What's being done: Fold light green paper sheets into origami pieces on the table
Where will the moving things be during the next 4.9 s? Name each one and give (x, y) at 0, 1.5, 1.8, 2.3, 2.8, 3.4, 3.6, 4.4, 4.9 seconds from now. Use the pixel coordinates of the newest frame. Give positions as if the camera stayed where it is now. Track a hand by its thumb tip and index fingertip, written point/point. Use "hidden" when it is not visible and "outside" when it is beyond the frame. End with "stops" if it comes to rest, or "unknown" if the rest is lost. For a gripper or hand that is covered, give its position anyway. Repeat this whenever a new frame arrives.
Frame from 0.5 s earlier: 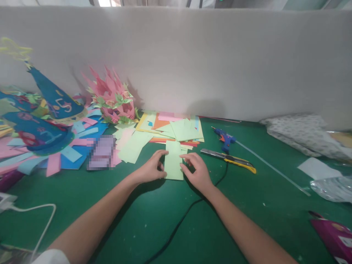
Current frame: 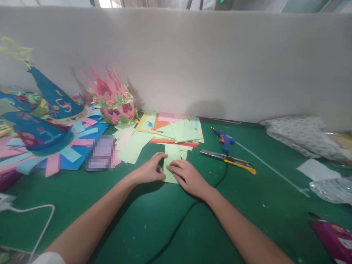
light green paper sheet: (172, 163) (172, 165) (173, 165) (173, 165) (173, 165) (173, 167) (172, 171) stops
left hand: (165, 176)/(170, 158) (171, 174)/(177, 160) (173, 174)/(180, 162) (172, 175)/(178, 165) (176, 177)/(178, 166) (179, 178)/(177, 170) (178, 173)/(174, 175) stops
right hand: (174, 174)/(164, 168) (176, 174)/(164, 167) (182, 162)/(178, 164) (181, 167)/(182, 171) (183, 179)/(183, 183) (183, 164)/(181, 167) (180, 172)/(177, 174) (183, 162)/(178, 160) (183, 161)/(179, 155)

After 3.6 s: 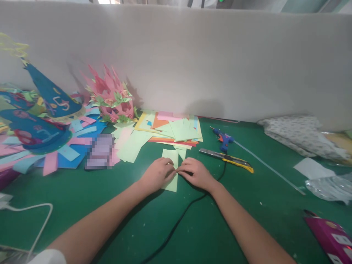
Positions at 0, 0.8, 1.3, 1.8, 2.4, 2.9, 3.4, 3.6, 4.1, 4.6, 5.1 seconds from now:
light green paper sheet: (171, 169) (171, 170) (171, 170) (171, 170) (171, 177) (171, 171) (172, 162) (174, 166) (175, 174) stops
left hand: (177, 171)/(173, 173) (174, 172)/(174, 171) (175, 173)/(175, 172) (173, 173)/(174, 162) (175, 172)/(176, 164) (172, 163)/(173, 156) (172, 162)/(172, 155) (170, 163)/(172, 157) (174, 166)/(171, 164) (175, 167)/(171, 159) (175, 165)/(172, 163)
right hand: (179, 171)/(176, 173) (182, 161)/(177, 159) (182, 159)/(178, 154) (180, 161)/(179, 153) (185, 160)/(186, 158) (185, 163)/(179, 160) (180, 164)/(180, 168) (181, 163)/(183, 168) (180, 165)/(185, 170) stops

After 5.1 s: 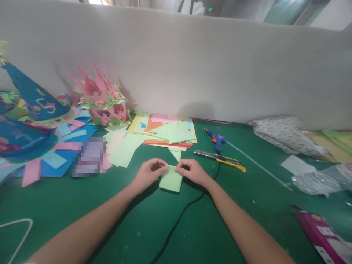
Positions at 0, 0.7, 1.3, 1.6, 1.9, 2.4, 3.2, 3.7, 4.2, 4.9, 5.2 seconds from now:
light green paper sheet: (172, 180) (172, 174) (177, 177) (173, 172) (172, 171) (171, 182) (160, 169) (162, 168) (165, 166) (171, 160) (170, 164)
left hand: (169, 169)/(167, 167) (167, 163)/(163, 167) (169, 171)/(163, 172) (164, 167)/(159, 167) (164, 167)/(159, 165) (172, 166)/(168, 168) (159, 156)/(155, 159) (156, 151)/(161, 155) (158, 157)/(166, 157) (163, 172)/(167, 160) (161, 179)/(165, 166)
right hand: (175, 169)/(178, 173) (178, 163)/(180, 166) (179, 160)/(182, 165) (177, 160)/(177, 163) (176, 161)/(180, 166) (171, 167)/(174, 172) (177, 165)/(179, 170) (172, 170)/(169, 166) (171, 177)/(170, 161) (181, 157)/(180, 164) (177, 159)/(180, 165)

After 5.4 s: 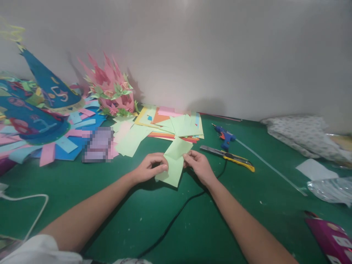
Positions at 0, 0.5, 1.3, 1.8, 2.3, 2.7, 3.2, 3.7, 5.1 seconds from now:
light green paper sheet: (174, 161) (176, 166) (172, 172) (169, 186) (174, 178) (174, 173) (170, 171) (167, 170) (167, 169)
left hand: (167, 166)/(166, 171) (177, 167)/(169, 161) (179, 172)/(172, 147) (182, 175)/(168, 142) (161, 163)/(162, 152) (165, 166)/(170, 169) (168, 187)/(177, 164) (171, 178)/(169, 158) (171, 178)/(173, 157)
right hand: (182, 154)/(186, 160) (183, 155)/(183, 162) (179, 162)/(181, 162) (170, 173)/(171, 154) (181, 160)/(184, 148) (182, 158)/(183, 151) (185, 156)/(183, 153) (174, 166)/(170, 167) (174, 169)/(168, 169)

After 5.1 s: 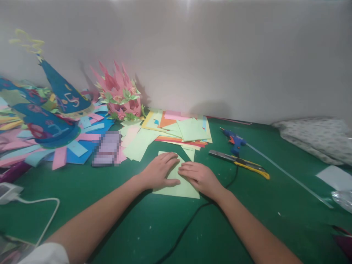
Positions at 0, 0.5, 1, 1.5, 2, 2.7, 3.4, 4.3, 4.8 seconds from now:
left hand: (181, 184)/(182, 162) (182, 184)/(182, 163) (182, 184)/(181, 164) (181, 184)/(182, 163) (182, 170)/(182, 160) (179, 170)/(181, 164) (177, 165)/(179, 165) (176, 167)/(178, 166) (175, 167)/(175, 161)
right hand: (184, 175)/(177, 175) (184, 174)/(176, 171) (184, 175)/(176, 172) (184, 174)/(175, 172) (183, 174)/(176, 174) (184, 175)/(175, 173) (185, 166)/(180, 170) (198, 173)/(198, 178) (184, 171)/(177, 170)

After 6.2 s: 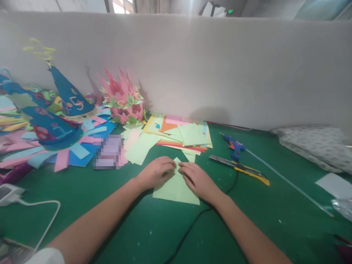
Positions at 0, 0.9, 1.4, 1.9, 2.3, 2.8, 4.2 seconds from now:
left hand: (173, 170)/(174, 175) (173, 174)/(176, 178) (175, 172)/(177, 174) (172, 171)/(176, 173) (171, 171)/(174, 172) (172, 171)/(175, 170) (163, 173)/(154, 180)

